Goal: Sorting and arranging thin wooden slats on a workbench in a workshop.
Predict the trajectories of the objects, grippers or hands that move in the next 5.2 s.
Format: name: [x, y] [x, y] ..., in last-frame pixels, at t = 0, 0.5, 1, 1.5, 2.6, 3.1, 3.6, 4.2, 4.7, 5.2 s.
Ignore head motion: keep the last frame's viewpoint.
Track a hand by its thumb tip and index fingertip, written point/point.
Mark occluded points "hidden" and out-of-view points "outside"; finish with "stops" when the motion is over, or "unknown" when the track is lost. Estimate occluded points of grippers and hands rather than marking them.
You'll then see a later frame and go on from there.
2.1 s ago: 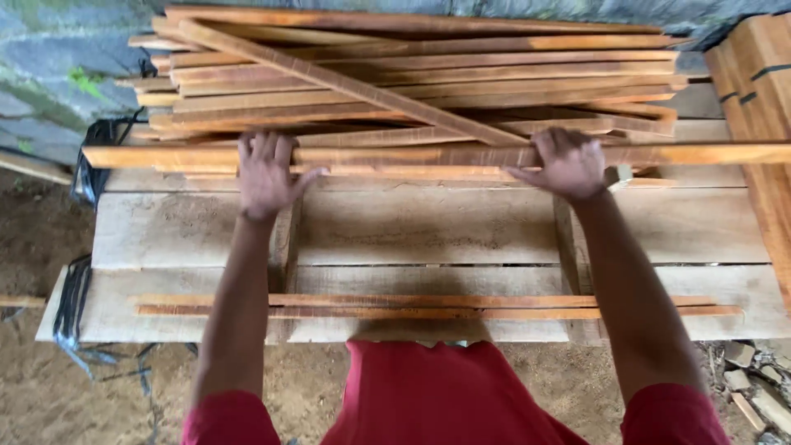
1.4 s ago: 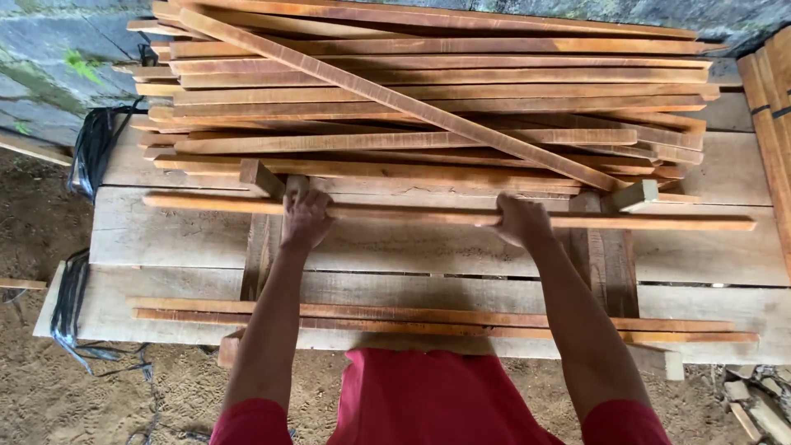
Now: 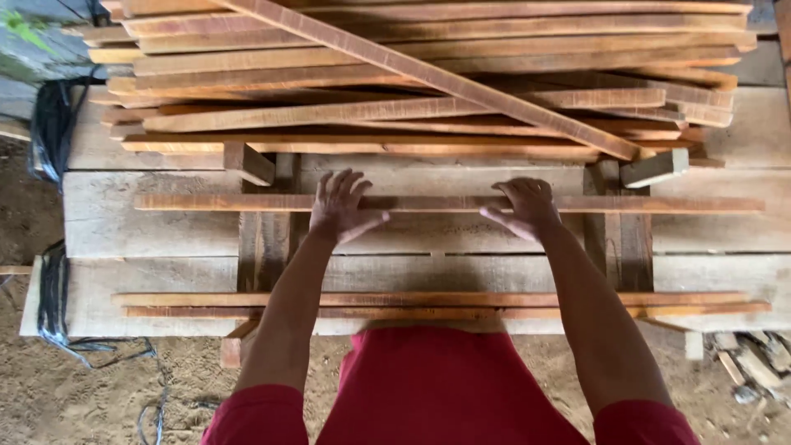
long orange-brown wooden slat: [447, 204] [444, 198] [444, 201] [447, 201] [454, 229] [457, 242] [457, 253] [457, 266] [446, 284] [454, 286]
left hand: [385, 219]/[370, 185] [381, 201]/[361, 180] [380, 205]/[361, 186] [379, 205]/[364, 185] [372, 240]/[363, 211] [364, 259]/[355, 236] [363, 255]/[358, 246] [365, 269]/[364, 256] [371, 269]/[365, 268] [372, 266]/[363, 275]
right hand: [484, 214]/[492, 189] [479, 208]/[500, 197] [476, 209]/[493, 199] [475, 211]/[493, 198] [500, 231]/[500, 209] [493, 243]/[500, 228] [493, 258]/[504, 249] [477, 273]/[497, 259] [486, 262]/[507, 274] [493, 263]/[512, 282]

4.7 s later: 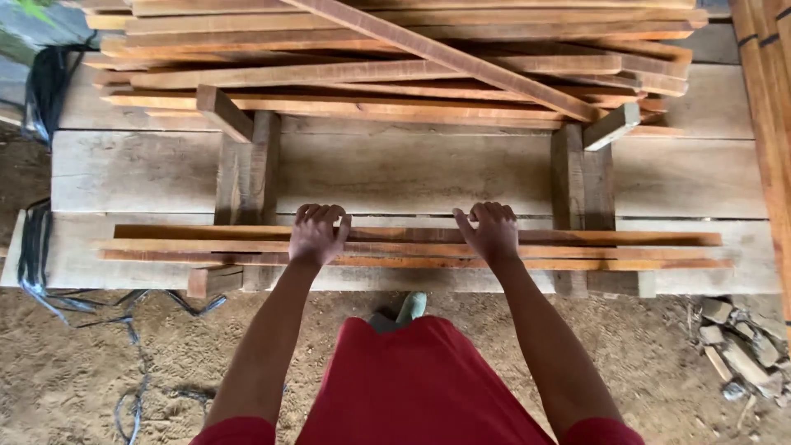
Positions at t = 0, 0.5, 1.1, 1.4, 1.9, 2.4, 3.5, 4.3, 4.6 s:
long orange-brown wooden slat: [418, 235] [425, 236] [427, 234] [436, 228] stops
shorter pale brown wooden slat: [389, 35] [389, 35] [389, 35] [389, 35] [389, 35] outside outside [415, 132] [419, 135]
left hand: [345, 220]/[340, 220] [345, 217]/[338, 227] [346, 211]/[335, 224] [357, 207]/[345, 220] [320, 108]/[314, 95] [298, 40]/[289, 0] [257, 16]/outside [329, 145]/[313, 126] [325, 151]/[316, 133]
right hand: [457, 213]/[477, 225] [463, 212]/[481, 232] [466, 210]/[473, 231] [471, 197]/[478, 210] [494, 90]/[503, 78] [461, 59]/[478, 19] [490, 22]/outside [481, 147]/[498, 131] [481, 143]/[491, 127]

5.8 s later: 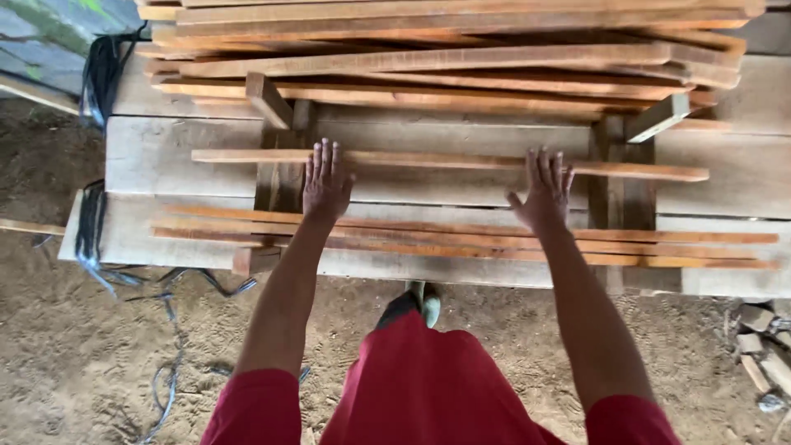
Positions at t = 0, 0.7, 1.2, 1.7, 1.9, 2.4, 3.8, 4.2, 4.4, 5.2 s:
shorter pale brown wooden slat: [447, 161] [444, 177] [444, 191] [439, 214] [440, 212] [446, 216] [438, 213] stops
long tan wooden slat: [455, 21] [455, 21] [455, 21] [455, 21] [455, 21] [455, 21] [467, 7] [468, 22] [458, 30] [450, 101]
left hand: [353, 177]/[336, 143] [343, 196]/[335, 169] [344, 196]/[340, 168] [346, 197]/[343, 201] [347, 199]/[344, 202] [357, 203]/[347, 204] [374, 38]/[352, 9] [368, 53]/[355, 20] [367, 44]/[350, 10] [352, 116]/[335, 93]
right hand: [511, 195]/[530, 148] [520, 191]/[532, 170] [517, 200]/[537, 185] [519, 200]/[529, 214] [524, 208]/[529, 218] [519, 210]/[529, 219] [515, 25]/outside [516, 32]/[542, 7] [529, 41]/[548, 0] [518, 105]/[552, 91]

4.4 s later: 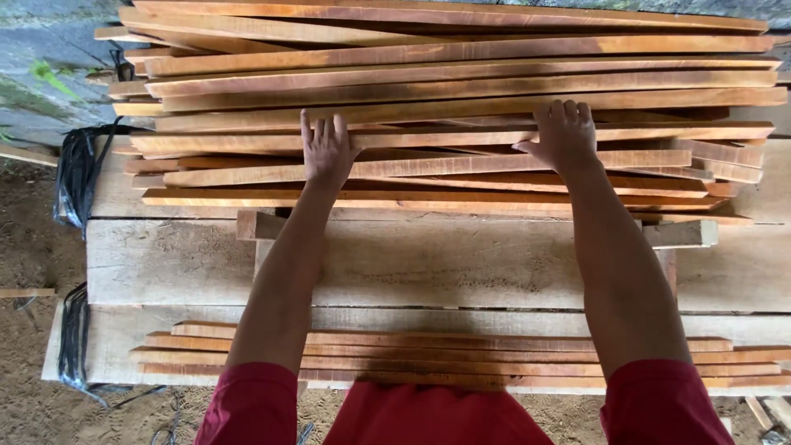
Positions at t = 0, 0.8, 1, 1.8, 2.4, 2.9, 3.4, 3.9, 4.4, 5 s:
long tan wooden slat: [452, 138] [449, 250] [440, 247] [445, 254] [447, 247] [437, 256] [448, 267] [448, 276] [442, 287] [454, 293]
left hand: [357, 149]/[338, 124] [345, 247]/[326, 229] [350, 254]/[333, 235] [364, 245]/[355, 237] [362, 231]/[349, 224] [359, 257]/[350, 234] [358, 268]/[348, 246] [354, 292]/[344, 264] [347, 292]/[345, 282] [347, 294]/[343, 282]
right hand: [525, 146]/[544, 113] [521, 255]/[556, 238] [504, 246]/[530, 239] [496, 248]/[508, 240] [493, 242]/[509, 236] [500, 260]/[513, 245] [507, 271]/[515, 252] [522, 294]/[521, 265] [520, 294]/[521, 281] [517, 305]/[525, 290]

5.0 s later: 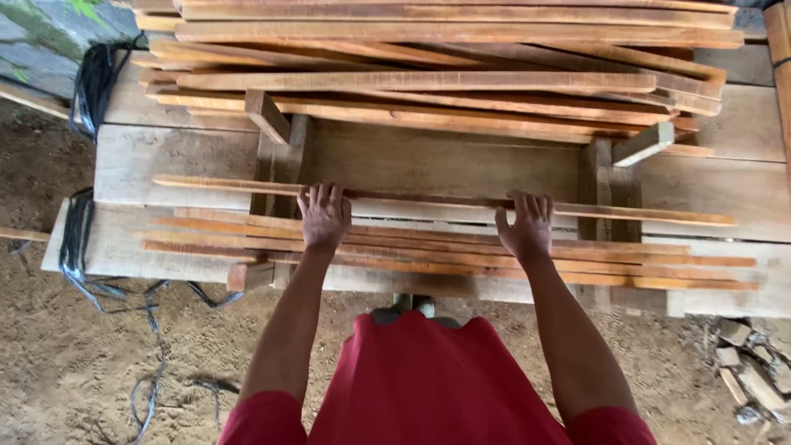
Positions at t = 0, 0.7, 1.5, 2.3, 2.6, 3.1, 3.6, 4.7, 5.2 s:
long tan wooden slat: [442, 200] [440, 214] stops
orange wooden slat with knot: [425, 112] [425, 112] [425, 112] [425, 112] [425, 112] [425, 112] [425, 112] [417, 102] [415, 48]
left hand: [344, 198]/[341, 189] [346, 208]/[335, 205] [347, 212]/[342, 217] [336, 207]/[335, 208] [343, 206]/[339, 207] [341, 210]/[334, 224] [344, 182]/[335, 175] [351, 121]/[343, 103] [333, 65]/[319, 44]
right hand: [501, 212]/[508, 195] [492, 217]/[510, 206] [488, 217]/[506, 244] [505, 207]/[512, 220] [502, 211]/[512, 224] [493, 214]/[504, 236] [510, 190]/[511, 201] [496, 127]/[505, 108] [515, 81]/[532, 65]

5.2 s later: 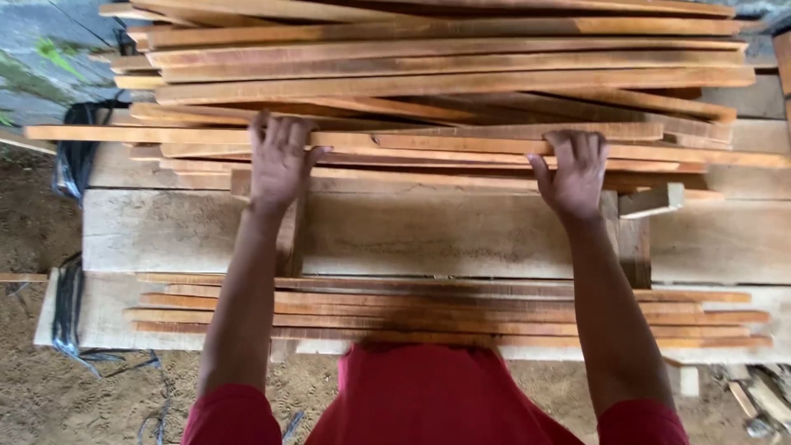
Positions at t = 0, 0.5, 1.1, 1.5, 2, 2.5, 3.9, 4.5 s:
orange wooden slat with knot: [420, 143] [429, 223] [442, 230] [441, 263] [462, 300] [465, 324] [465, 331] [467, 333]
left hand: [329, 148]/[312, 127] [355, 222]/[347, 206] [358, 205]/[352, 200] [358, 230]/[345, 216] [356, 251]/[347, 240] [349, 253]/[345, 251] [358, 248]/[344, 259] [355, 252]/[345, 261]
right hand: [527, 156]/[546, 139] [515, 228]/[526, 207] [516, 213]/[519, 198] [506, 242]/[517, 223] [505, 261]/[515, 241] [527, 256]/[533, 263] [501, 275]/[526, 277] [515, 268]/[529, 278]

